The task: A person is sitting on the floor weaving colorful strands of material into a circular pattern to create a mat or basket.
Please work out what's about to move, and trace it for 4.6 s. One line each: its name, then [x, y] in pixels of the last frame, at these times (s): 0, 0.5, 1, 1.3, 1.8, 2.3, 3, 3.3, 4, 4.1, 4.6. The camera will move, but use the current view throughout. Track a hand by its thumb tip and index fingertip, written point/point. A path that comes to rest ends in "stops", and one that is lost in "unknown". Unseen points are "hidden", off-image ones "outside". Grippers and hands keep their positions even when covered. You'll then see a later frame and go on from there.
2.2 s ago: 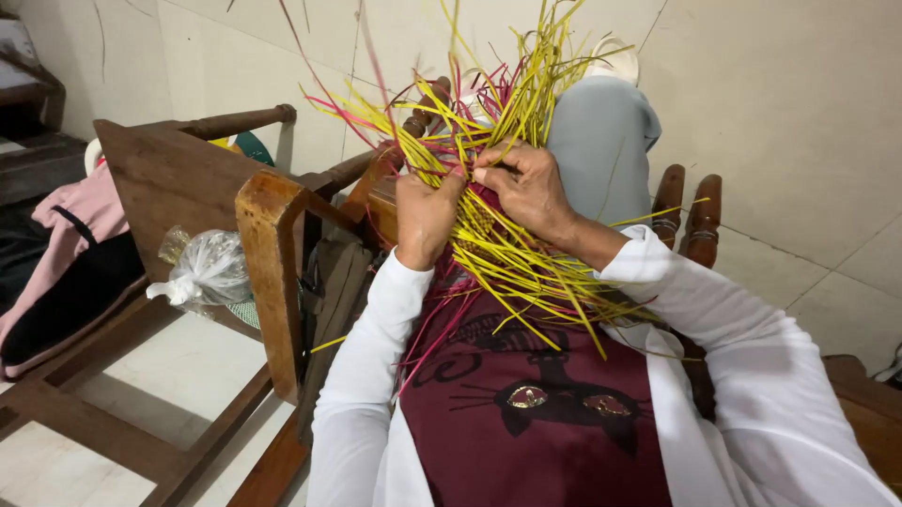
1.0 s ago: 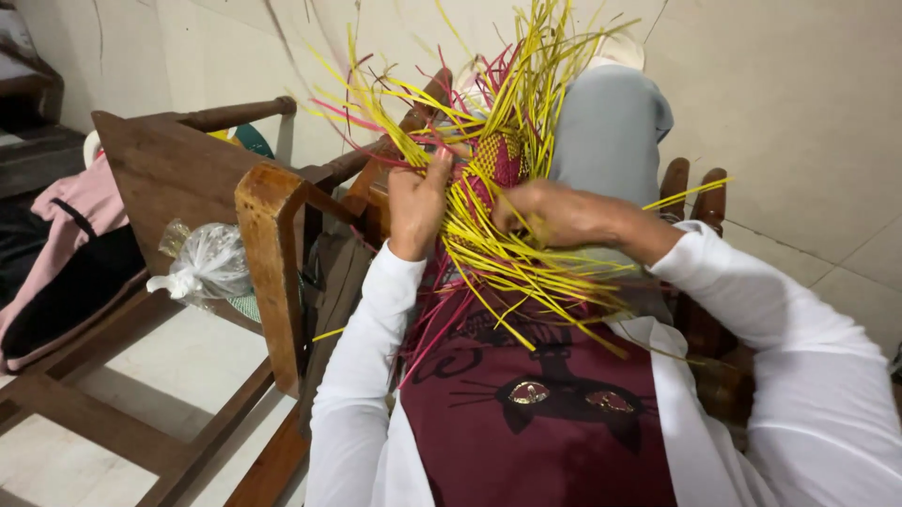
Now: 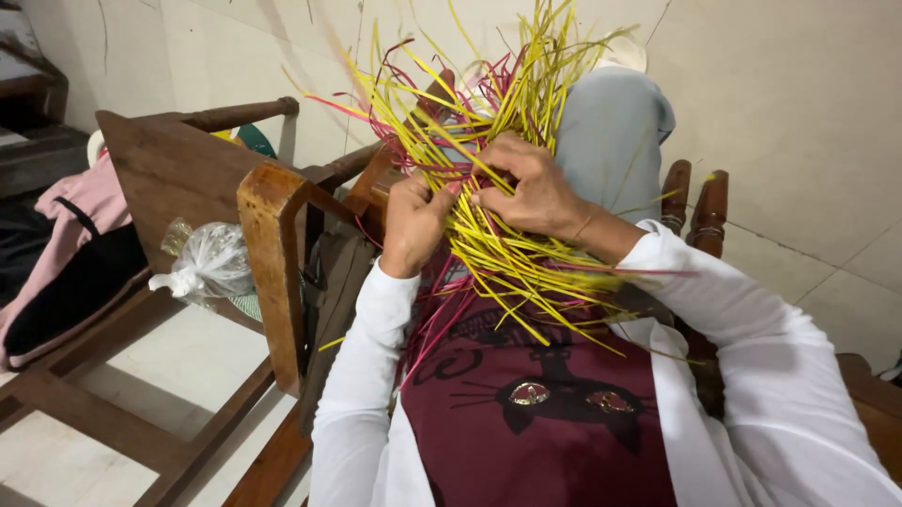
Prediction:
left hand: [456, 183]/[461, 188] [459, 179]/[463, 189] [454, 183]/[461, 193] [453, 185]/[463, 190] [445, 188]/[447, 172] [456, 184]/[454, 186] [440, 193]/[451, 199] [454, 190]/[452, 191] [448, 185]/[451, 191] stops
right hand: [477, 191]/[473, 171] [484, 176]/[474, 164] [479, 182]/[465, 174] [479, 173]/[470, 179] [474, 193]/[455, 167] [479, 191]/[471, 189] [455, 205]/[447, 179] [445, 175]/[444, 171] [465, 195]/[454, 198] [468, 194]/[453, 196] [466, 213]/[464, 218]

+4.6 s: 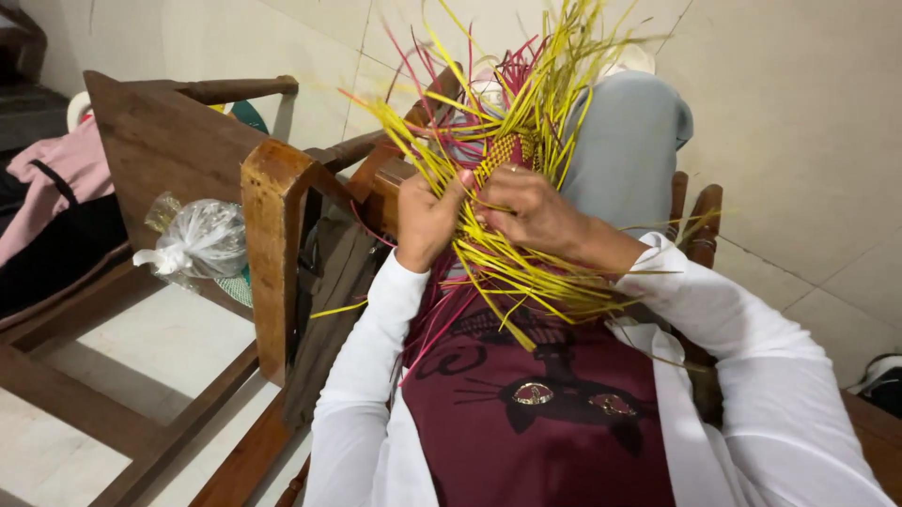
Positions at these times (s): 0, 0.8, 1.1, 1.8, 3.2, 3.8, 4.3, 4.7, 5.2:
left hand: [461, 175]/[465, 184] [436, 161]/[448, 174] [455, 188]/[464, 188] [433, 200]/[438, 207] [447, 199]/[457, 200] [447, 198]/[456, 195] [444, 195]/[451, 186] [453, 202]/[455, 194] [443, 181]/[448, 182]
right hand: [481, 208]/[479, 213] [477, 199]/[477, 184] [475, 188]/[471, 174] [462, 203]/[447, 179] [449, 181]/[441, 190] [445, 183]/[444, 178] [455, 186]/[464, 186] [442, 173]/[440, 179] [467, 209]/[455, 212]

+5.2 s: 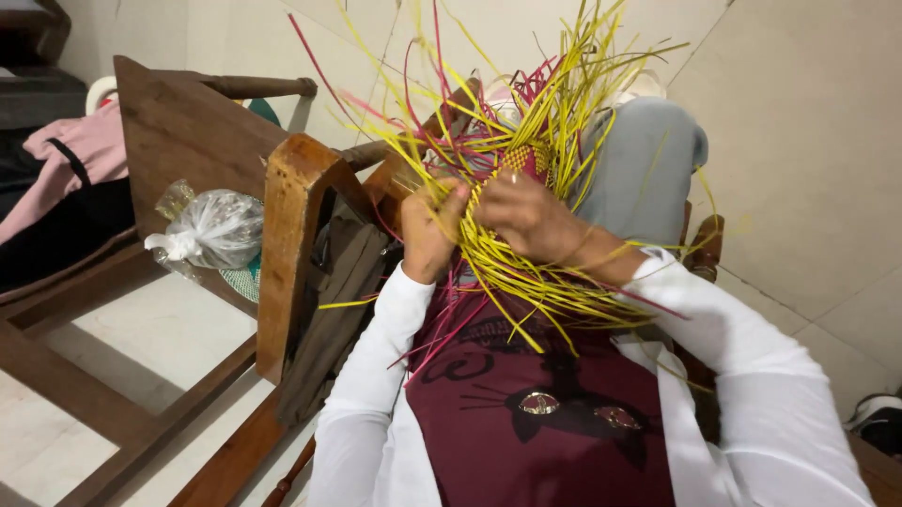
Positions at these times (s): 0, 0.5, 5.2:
right hand: [482, 217]/[471, 220] [485, 241]/[482, 215] outside

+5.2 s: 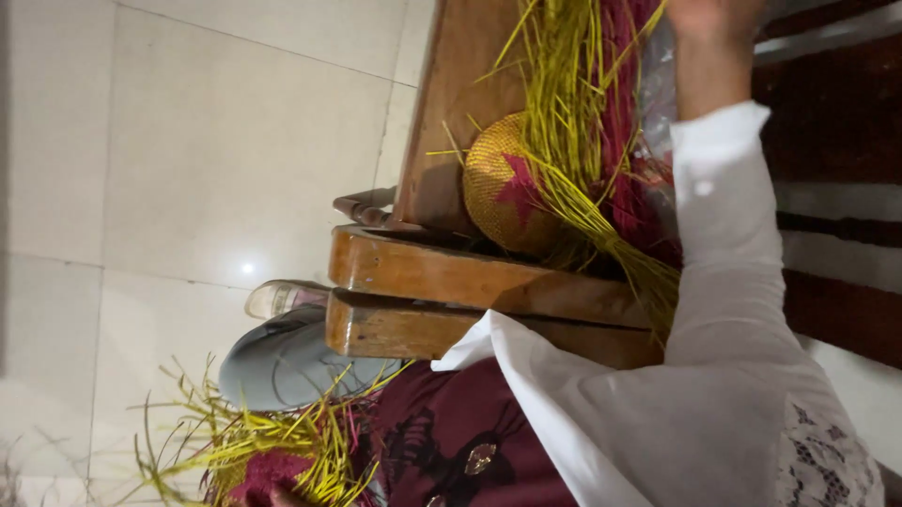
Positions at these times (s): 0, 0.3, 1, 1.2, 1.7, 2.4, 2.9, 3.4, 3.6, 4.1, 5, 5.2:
single yellow straw strand: hidden [472, 269] [288, 289] [297, 432] [287, 459] [271, 503] outside outside outside [265, 398] outside [266, 502]
right hand: outside [418, 231]/[406, 232] [281, 440]/[277, 438] [256, 388]/[272, 375] [244, 429]/[229, 435] [266, 503]/[250, 493] outside [220, 430]/[228, 429] [187, 377]/[201, 378] [191, 375]/[199, 382] outside [250, 503]/[242, 506]

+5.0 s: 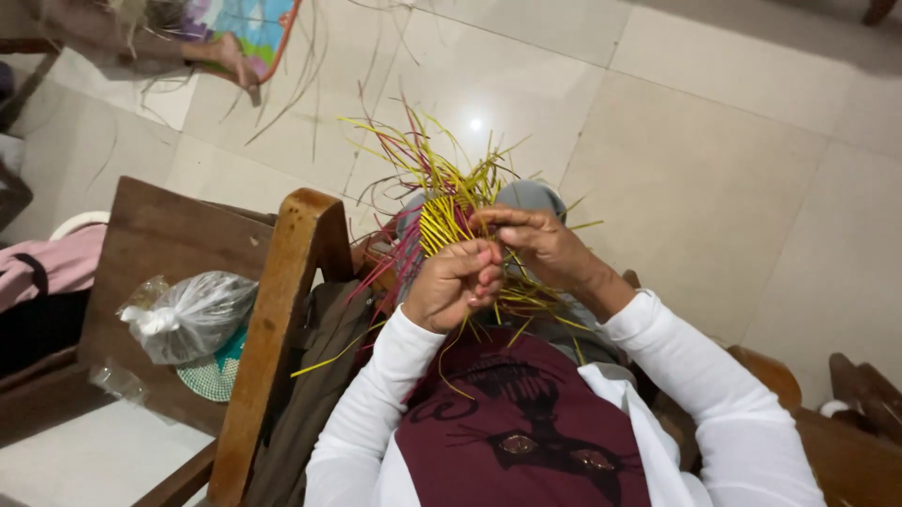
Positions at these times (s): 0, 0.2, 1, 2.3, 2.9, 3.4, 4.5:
yellow and pink woven straw piece: [454, 218] [454, 218] [454, 218] [454, 218] [454, 218] [454, 218] [484, 238]
single yellow straw strand: [490, 239] [502, 248] [556, 198] [530, 253] [499, 172] [496, 172] hidden
left hand: [486, 247]/[496, 252] [505, 253]/[514, 259] [524, 272]/[535, 273] [444, 328]/[460, 324] [398, 178]/[409, 177] [442, 166]/[458, 168] [464, 226]/[459, 224]
right hand: [501, 237]/[481, 215] [505, 237]/[501, 231] [573, 159]/[570, 159] [568, 197]/[567, 192] [574, 157]/[569, 168] [504, 242]/[506, 246] [474, 253]/[487, 257]

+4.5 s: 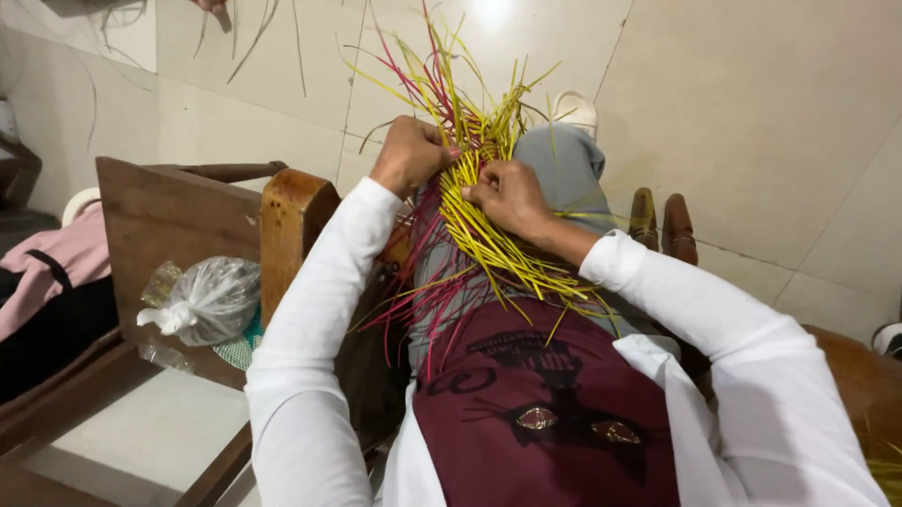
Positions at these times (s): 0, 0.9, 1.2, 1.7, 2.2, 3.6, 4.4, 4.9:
yellow and pink woven straw piece: [476, 176] [455, 204] [453, 209] [453, 206] [457, 205] [455, 205] [458, 204] [463, 204]
left hand: [454, 161]/[448, 160] [433, 208]/[429, 206] [432, 204]/[433, 200] [435, 207]/[440, 204] [432, 210]/[436, 211] [430, 200]/[434, 203] stops
right hand: [467, 194]/[482, 197] [441, 217]/[442, 219] [460, 194]/[460, 205] [456, 203]/[464, 208] [452, 218]/[466, 232] [450, 224]/[452, 228] [433, 223]/[415, 215] [456, 221]/[455, 219]

